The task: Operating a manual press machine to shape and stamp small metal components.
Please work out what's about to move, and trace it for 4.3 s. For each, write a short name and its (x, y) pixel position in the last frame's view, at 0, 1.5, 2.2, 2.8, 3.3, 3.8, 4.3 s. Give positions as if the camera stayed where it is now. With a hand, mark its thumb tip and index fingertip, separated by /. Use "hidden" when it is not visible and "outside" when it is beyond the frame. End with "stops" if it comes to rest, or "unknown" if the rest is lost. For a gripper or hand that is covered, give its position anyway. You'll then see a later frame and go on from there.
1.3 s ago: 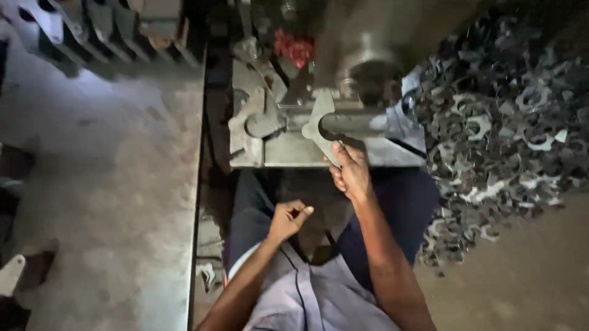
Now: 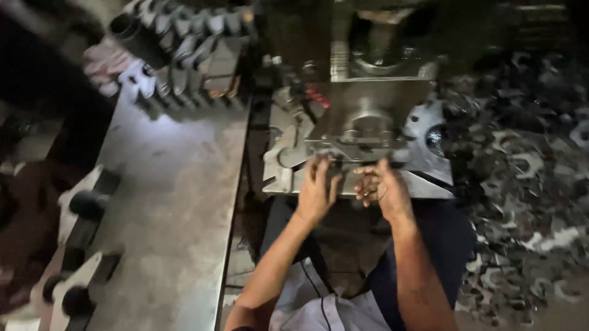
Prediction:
flat metal plate with U-shaped notch: (350, 168) (387, 148) hidden hidden hidden hidden hidden
flat metal plate with U-shaped notch: (274, 157) (298, 134) (286, 153) (330, 172) (336, 172) (340, 170) (349, 165)
left hand: (337, 177)/(328, 160) (291, 150)/(280, 142) (275, 140)/(275, 150) (330, 169)/(329, 180) (334, 181)/(330, 186) (332, 185)/(329, 183) (335, 157)/(333, 154)
right hand: (388, 161)/(357, 174) (390, 171)/(381, 161) (466, 154)/(456, 158) (346, 186)/(340, 196) (355, 178)/(347, 189) (364, 168)/(346, 184) (390, 163)/(372, 154)

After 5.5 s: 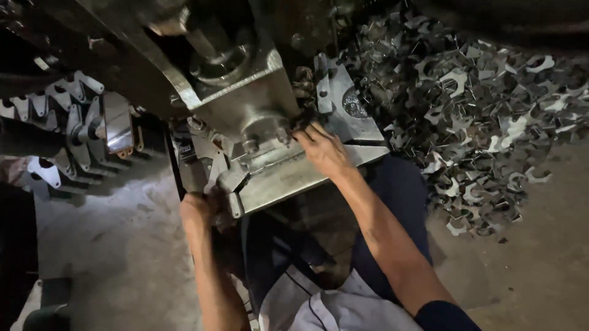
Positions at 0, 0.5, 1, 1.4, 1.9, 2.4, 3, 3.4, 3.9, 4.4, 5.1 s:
flat metal plate with U-shaped notch: (204, 184) (217, 206) (244, 204) (254, 191) (255, 178) (261, 175) (273, 165) (284, 160) (286, 147) (281, 153) hidden
flat metal plate with U-shaped notch: hidden hidden (208, 198) (208, 198) (208, 198) (208, 198) (208, 198) (208, 198) (208, 198) (188, 190) (198, 199)
left hand: (213, 190)/(206, 201) (207, 196)/(202, 203) (231, 202)/(224, 210) (260, 198)/(261, 200) (264, 197)/(262, 198) (263, 194)/(263, 195) (256, 173)/(252, 166) (274, 175)/(278, 169) (283, 176)/(285, 173) (197, 192)/(180, 191) (186, 196)/(190, 201)
right hand: (306, 141)/(298, 131) (372, 117)/(357, 122) (271, 205)/(260, 227) (281, 197)/(281, 207) (274, 178)/(274, 193) (276, 175)/(275, 190) (304, 153)/(291, 153) (289, 176)/(280, 175) (296, 170)/(285, 169) (280, 164)/(286, 141) (396, 103)/(365, 104)

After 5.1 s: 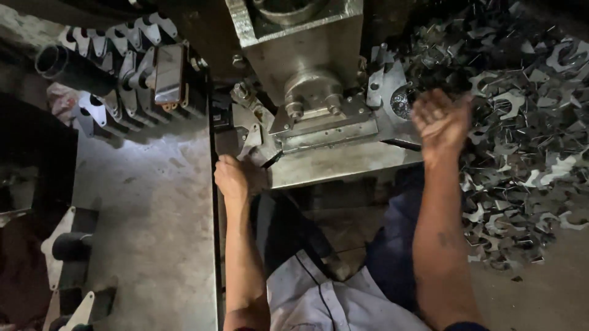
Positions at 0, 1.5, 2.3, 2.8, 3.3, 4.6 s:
flat metal plate with U-shaped notch: (241, 164) (304, 154) (319, 150) (327, 136) (329, 132) hidden
flat metal plate with U-shaped notch: hidden (248, 166) (248, 166) (248, 166) (248, 166) (237, 179)
left hand: (231, 159)/(234, 164) (301, 174)/(300, 176) (303, 151)/(303, 147) (318, 164)/(318, 162) (320, 162)/(319, 161) (227, 173)/(227, 177)
right hand: (470, 96)/(435, 93) (320, 163)/(318, 177) (347, 138)/(328, 138) (334, 150)/(328, 146) (343, 153)/(330, 147) (324, 161)/(321, 163)

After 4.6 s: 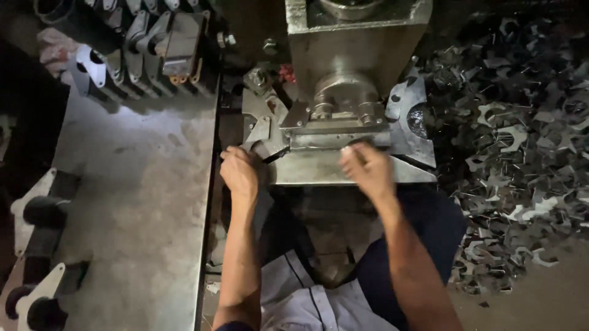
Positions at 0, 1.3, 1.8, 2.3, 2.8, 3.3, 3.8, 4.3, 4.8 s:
flat metal plate with U-shaped notch: (248, 158) (321, 141) (315, 144) (333, 141) (345, 135) (348, 130) (349, 127) (352, 126) hidden
flat metal plate with U-shaped notch: hidden (253, 153) (253, 153) (253, 153) (253, 153) (253, 153) (253, 153) (241, 144) (279, 155)
left hand: (239, 150)/(238, 154) (317, 160)/(316, 161) (314, 164)/(312, 163) (314, 148)/(322, 133) (332, 155)/(336, 151) (338, 154)/(340, 154) (328, 157)/(330, 154) (258, 147)/(239, 156) (272, 160)/(265, 169)
right hand: (346, 153)/(342, 154) (337, 160)/(331, 174) (335, 154)/(324, 171) (368, 142)/(353, 141) (350, 154)/(342, 148) (358, 148)/(353, 141) (353, 146)/(349, 138) (365, 128)/(372, 118) (472, 113)/(438, 116)

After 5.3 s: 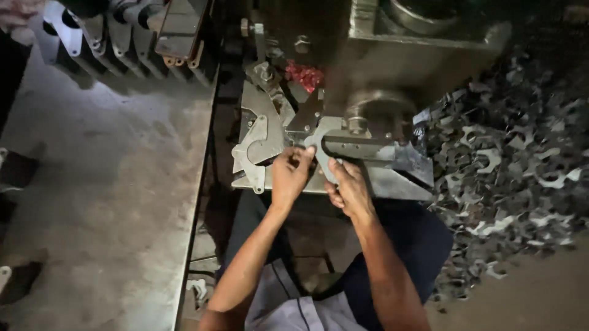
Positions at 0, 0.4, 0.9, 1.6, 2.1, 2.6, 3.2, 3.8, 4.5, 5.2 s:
flat metal plate with U-shaped notch: (317, 143) (316, 138) (317, 137) (321, 139) (345, 128) (350, 128) (363, 132) (345, 165) (362, 181) (356, 179)
left hand: (311, 148)/(310, 159) (309, 154)/(306, 158) (310, 157)/(307, 154) (319, 141)/(322, 133) (333, 154)/(334, 149) (332, 149)/(334, 146) (332, 148)/(333, 144) (327, 148)/(326, 150) (322, 148)/(323, 144) (321, 151)/(320, 147)
right hand: (332, 160)/(324, 172) (332, 156)/(321, 168) (341, 143)/(322, 158) (363, 159)/(354, 160) (357, 150)/(348, 144) (359, 151)/(355, 140) (371, 144)/(370, 138) (349, 180)/(353, 180) (346, 193)/(357, 197) (352, 200)/(370, 189)

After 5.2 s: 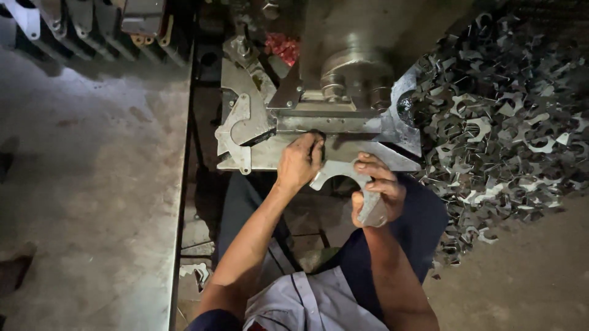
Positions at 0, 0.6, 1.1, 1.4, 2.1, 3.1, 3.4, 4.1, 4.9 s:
flat metal plate with U-shaped notch: (357, 175) (341, 175) (348, 161) (339, 165) (325, 184) (312, 205) (312, 205) (303, 198) (293, 183)
left hand: (319, 145)/(318, 141) (323, 151)/(323, 143) (333, 206)/(329, 148) (323, 220)/(307, 140) (301, 232)/(307, 152) (275, 231)/(314, 158) (277, 224)/(311, 156) (245, 196)/(306, 151) (236, 186)/(295, 148)
right hand: (353, 196)/(371, 184) (346, 189)/(357, 186) (343, 177)/(351, 179) (334, 178)/(337, 182) (322, 192)/(322, 196) (313, 198)/(311, 196) (311, 199)/(310, 192) (298, 199)/(304, 190) (306, 216)/(315, 189)

